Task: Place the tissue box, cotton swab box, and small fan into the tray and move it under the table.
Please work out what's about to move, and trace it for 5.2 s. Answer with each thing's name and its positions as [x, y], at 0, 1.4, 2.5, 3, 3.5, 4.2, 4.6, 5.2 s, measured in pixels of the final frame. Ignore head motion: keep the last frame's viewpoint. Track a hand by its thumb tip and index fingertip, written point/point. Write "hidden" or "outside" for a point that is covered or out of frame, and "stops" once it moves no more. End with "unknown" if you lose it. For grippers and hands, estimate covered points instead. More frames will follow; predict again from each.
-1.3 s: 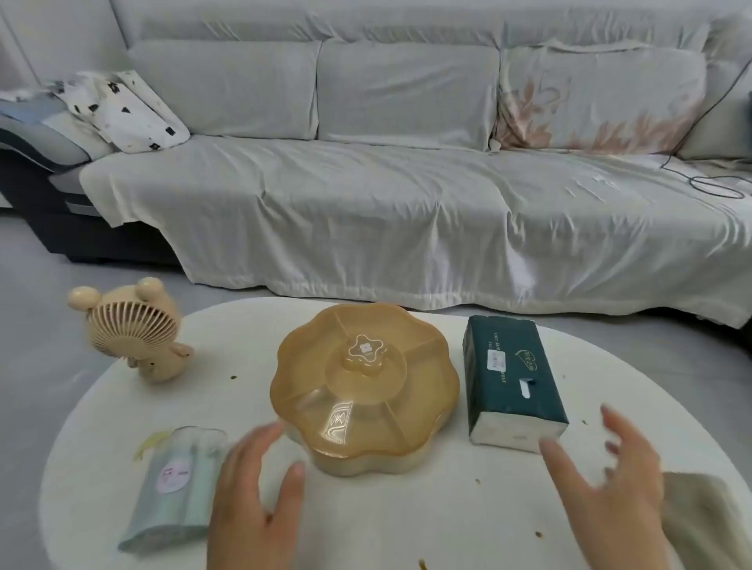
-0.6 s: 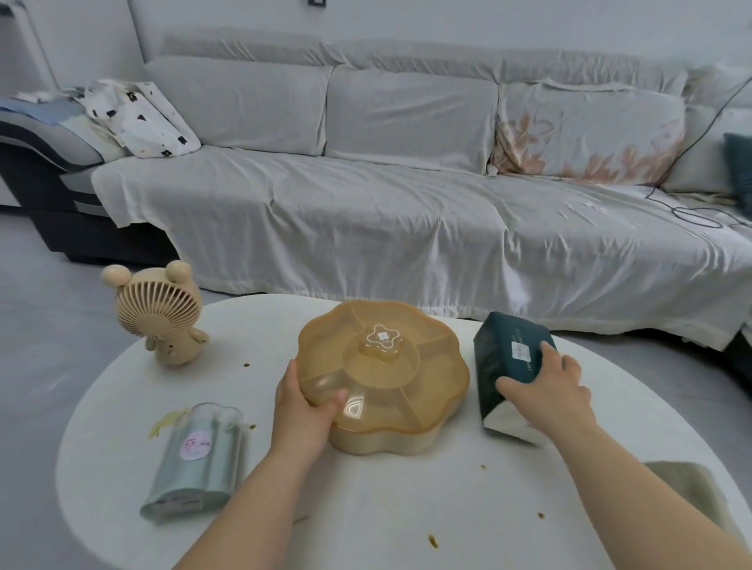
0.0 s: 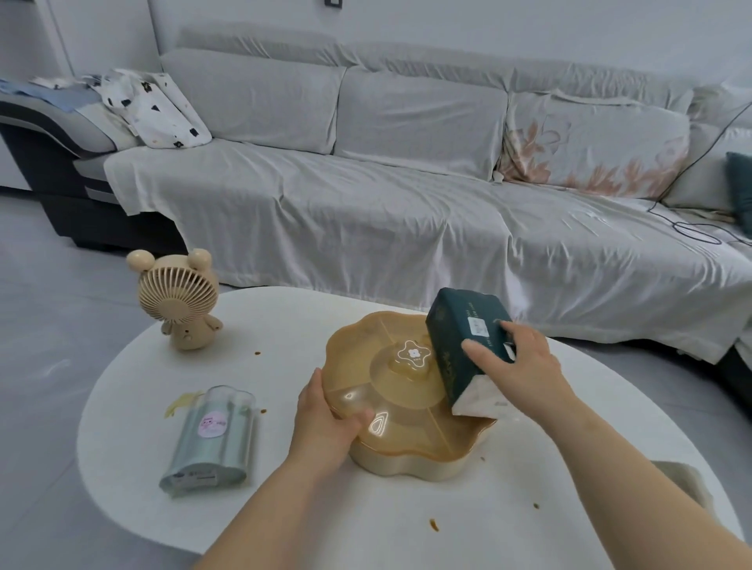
amber flower-shaped lidded tray: [408, 394] [412, 404] [412, 404] [412, 404] [412, 404] [412, 404] [412, 404] [407, 428]
dark green tissue pack: [472, 349] [487, 352] stops
pale green cotton swab box: [210, 440] [365, 352] [370, 385] [370, 385] [370, 385] [370, 385] [364, 376] [353, 373]
small beige bear-shaped fan: [180, 300] [180, 300] [184, 297] [180, 304] [368, 303] [404, 326] [404, 342] [404, 342]
left hand: [371, 409]/[320, 363] [396, 359]/[343, 328] [213, 331]/[170, 311] [202, 330]/[179, 318] [375, 320]/[367, 337] [413, 328]/[381, 340] [353, 310]/[361, 317] [345, 359]/[347, 367]
right hand: [463, 338]/[494, 317] [437, 466]/[424, 439] [394, 432]/[405, 436] [417, 457]/[417, 428] [571, 441]/[548, 412] [511, 345]/[502, 356] [522, 353]/[503, 357] [523, 357]/[493, 366]

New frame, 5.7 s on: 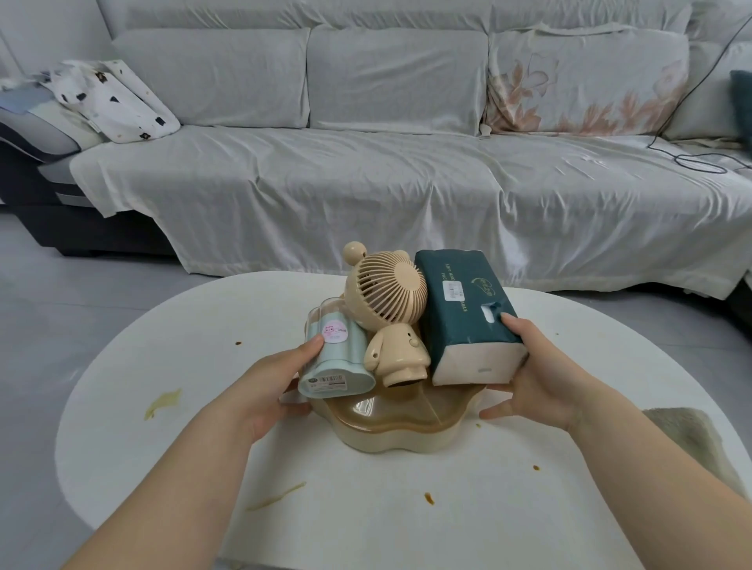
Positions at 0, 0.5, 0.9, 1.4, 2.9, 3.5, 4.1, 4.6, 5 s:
amber flower-shaped lidded tray: [397, 402] [389, 481] outside hidden outside [369, 559] [370, 558] [371, 529] [372, 532]
dark green tissue pack: [468, 316] [499, 342] outside outside [416, 539] [419, 510] [416, 518] [422, 499] [422, 505]
pale green cotton swab box: [335, 350] [288, 408] outside outside [301, 546] [320, 514] [316, 513] [321, 498] [323, 499]
left hand: [325, 336]/[338, 362] [259, 407]/[288, 422] unknown
right hand: [493, 321]/[475, 329] [541, 358]/[501, 354] unknown

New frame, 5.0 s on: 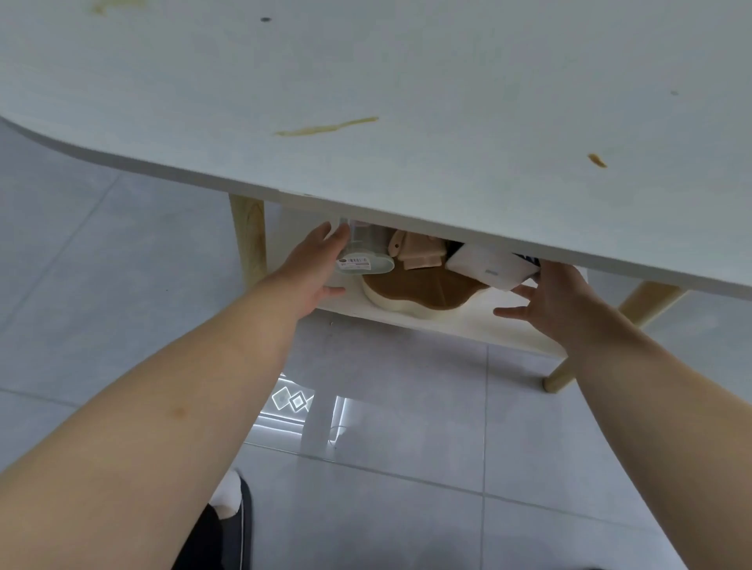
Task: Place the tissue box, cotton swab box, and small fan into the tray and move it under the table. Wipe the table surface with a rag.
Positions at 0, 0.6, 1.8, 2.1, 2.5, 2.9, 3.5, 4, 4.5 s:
dark green tissue pack: [493, 263] [557, 274] hidden hidden hidden hidden hidden hidden hidden
pale green cotton swab box: [365, 248] [382, 250] hidden hidden hidden hidden hidden hidden hidden
left hand: [352, 224]/[344, 230] [425, 374]/[439, 370] [543, 95]/[537, 40] [595, 70]/[530, 48] [546, 101]/[524, 116] [538, 99]/[509, 136] [525, 80]/[517, 74] [522, 94]/[516, 88] [525, 93]/[512, 92]
right hand: [522, 255]/[507, 243] [622, 381]/[629, 403] outside outside outside outside outside outside outside

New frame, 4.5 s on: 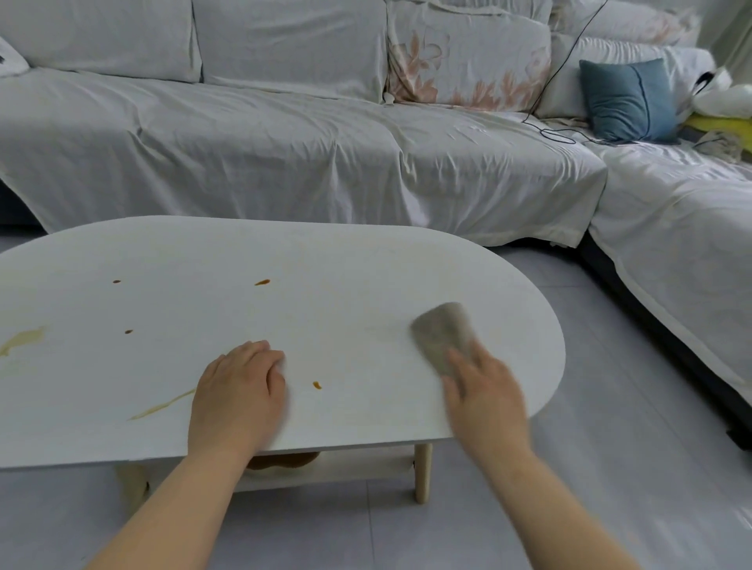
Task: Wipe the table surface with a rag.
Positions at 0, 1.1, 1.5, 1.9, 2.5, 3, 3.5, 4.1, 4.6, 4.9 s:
gray and yellow rag: [448, 341] [372, 238] [432, 239] [485, 254] [458, 311] [450, 346] [331, 348] [246, 340] [271, 294] [242, 274]
left hand: [271, 361]/[277, 348] [269, 350]/[276, 319] [270, 345]/[276, 319] [272, 347]/[276, 317] [266, 349]/[269, 315] [268, 347]/[276, 324] [136, 428]/[99, 394] [133, 427]/[90, 389] [105, 395]/[119, 377] [105, 397]/[121, 385]
right hand: [444, 377]/[446, 347] [380, 253]/[379, 238] [431, 258]/[432, 245] [485, 270]/[489, 259] [456, 341]/[458, 313] [451, 386]/[452, 350] [323, 409]/[331, 365] [269, 372]/[259, 340] [288, 317]/[280, 289] [256, 295]/[250, 273]

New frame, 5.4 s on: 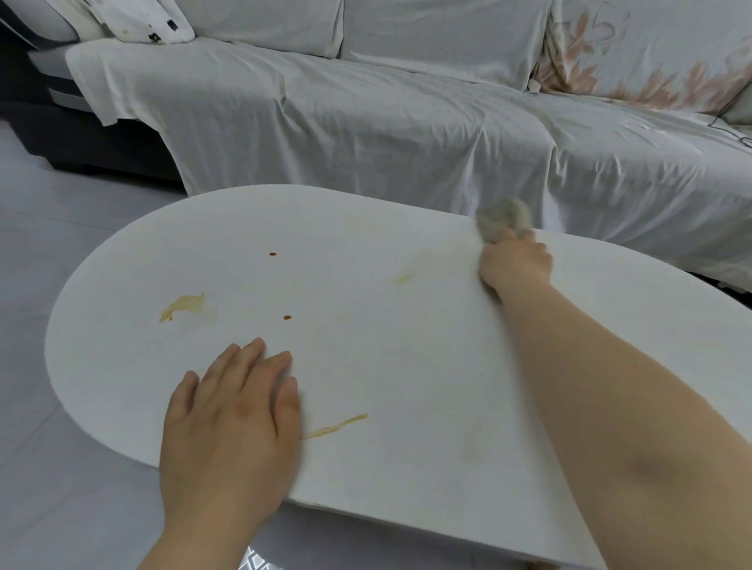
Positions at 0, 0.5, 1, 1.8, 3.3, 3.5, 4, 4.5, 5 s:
gray and yellow rag: [505, 224] [513, 230] [469, 252] [373, 348] [244, 351] [290, 320] [336, 258] [298, 209] [175, 211]
left hand: [287, 385]/[285, 348] [288, 391]/[285, 348] [284, 391]/[284, 348] [276, 381]/[281, 349] [130, 423]/[114, 388] [116, 423]/[115, 386] [116, 418]/[97, 365] [119, 417]/[100, 352] [108, 413]/[98, 349]
right hand: [499, 247]/[506, 237] [513, 253]/[520, 235] [472, 279]/[472, 250] [400, 389]/[381, 336] [264, 422]/[258, 367] [312, 361]/[302, 311] [349, 290]/[346, 257] [317, 234]/[314, 215] [194, 238]/[190, 216]

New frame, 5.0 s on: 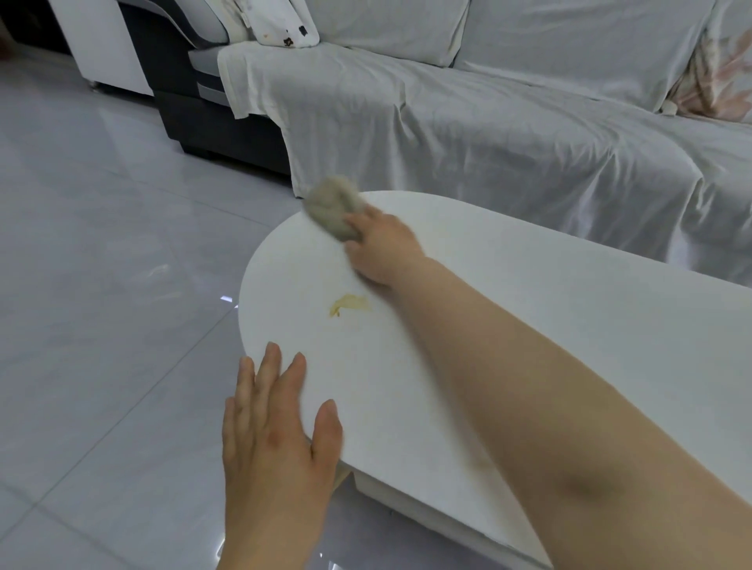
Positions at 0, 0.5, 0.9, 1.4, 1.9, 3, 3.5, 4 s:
gray and yellow rag: [337, 210] [339, 226] [385, 246] [380, 266] [378, 344] [579, 503] [650, 499] [660, 439]
left hand: [329, 404]/[293, 335] [330, 401]/[297, 337] [322, 402]/[249, 340] [327, 401]/[241, 334] [296, 403]/[271, 345] [319, 431]/[297, 371] stops
right hand: [351, 238]/[345, 216] [359, 256]/[347, 228] [400, 280]/[390, 247] [393, 304]/[383, 270] [398, 400]/[384, 345] outside/[580, 495] [750, 470]/outside [575, 423]/[578, 363]

